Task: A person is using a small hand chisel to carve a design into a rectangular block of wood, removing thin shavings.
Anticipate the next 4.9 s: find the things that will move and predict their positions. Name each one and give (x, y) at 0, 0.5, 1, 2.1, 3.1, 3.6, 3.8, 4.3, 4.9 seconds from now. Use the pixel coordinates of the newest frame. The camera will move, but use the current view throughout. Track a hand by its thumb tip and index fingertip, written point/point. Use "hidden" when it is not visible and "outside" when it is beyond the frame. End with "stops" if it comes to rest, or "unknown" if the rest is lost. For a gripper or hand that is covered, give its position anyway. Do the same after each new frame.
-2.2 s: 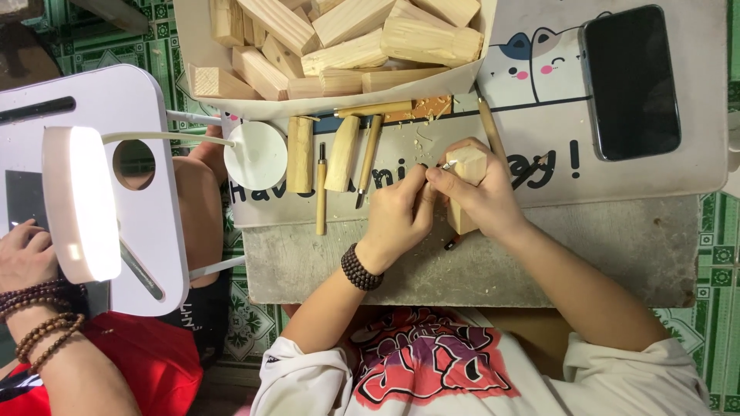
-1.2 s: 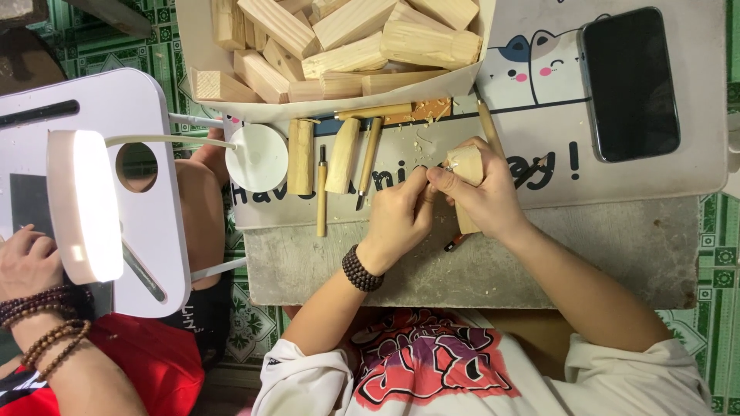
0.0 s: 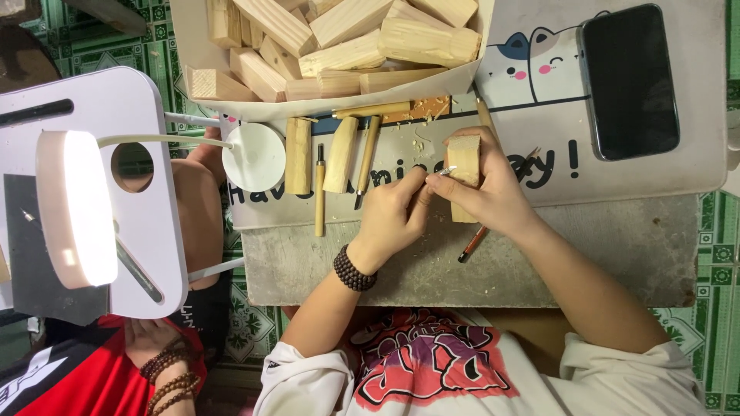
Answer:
right hand: (438, 174)/(453, 141) (438, 168)/(451, 150) (430, 170)/(445, 158) (428, 165)/(443, 166) (426, 167)/(443, 171) (426, 167)/(439, 166) (427, 165)/(443, 168) (425, 165)/(444, 169) (426, 170)/(441, 162)

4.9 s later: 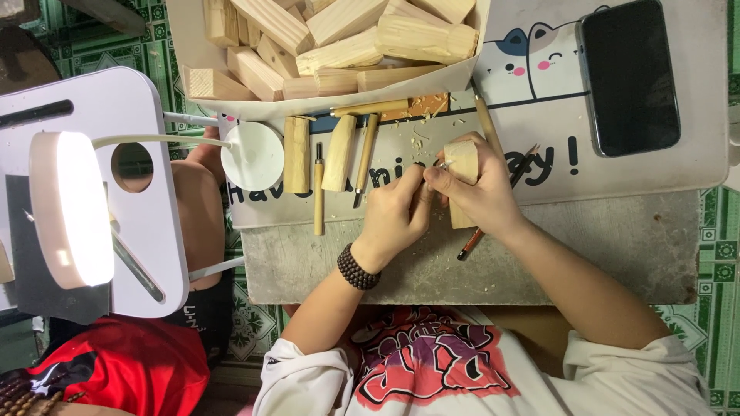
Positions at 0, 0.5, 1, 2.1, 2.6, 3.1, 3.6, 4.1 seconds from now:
right hand: (425, 168)/(440, 160) (427, 181)/(442, 146) (428, 180)/(442, 151) (427, 168)/(442, 165) (424, 177)/(446, 151) (423, 188)/(444, 148) (425, 183)/(449, 144) (425, 177)/(442, 155)

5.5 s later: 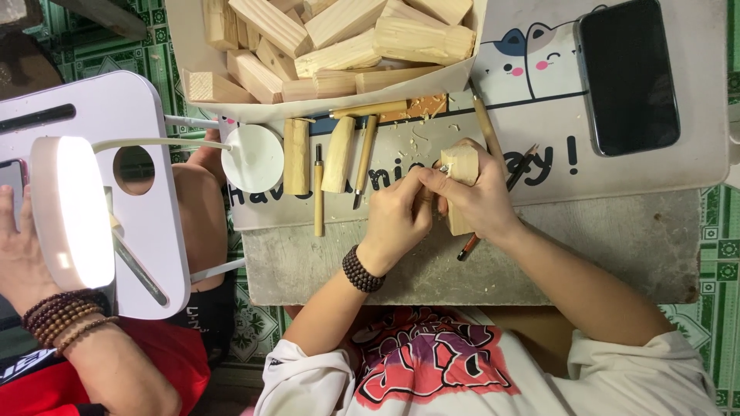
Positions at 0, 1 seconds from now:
partly carved wood block: (460, 187) (444, 166)
small carving chisel: (424, 185) (394, 169)
left hand: (432, 181)/(431, 194) (403, 164)/(407, 176)
right hand: (419, 173)/(438, 172) (428, 169)/(464, 108)

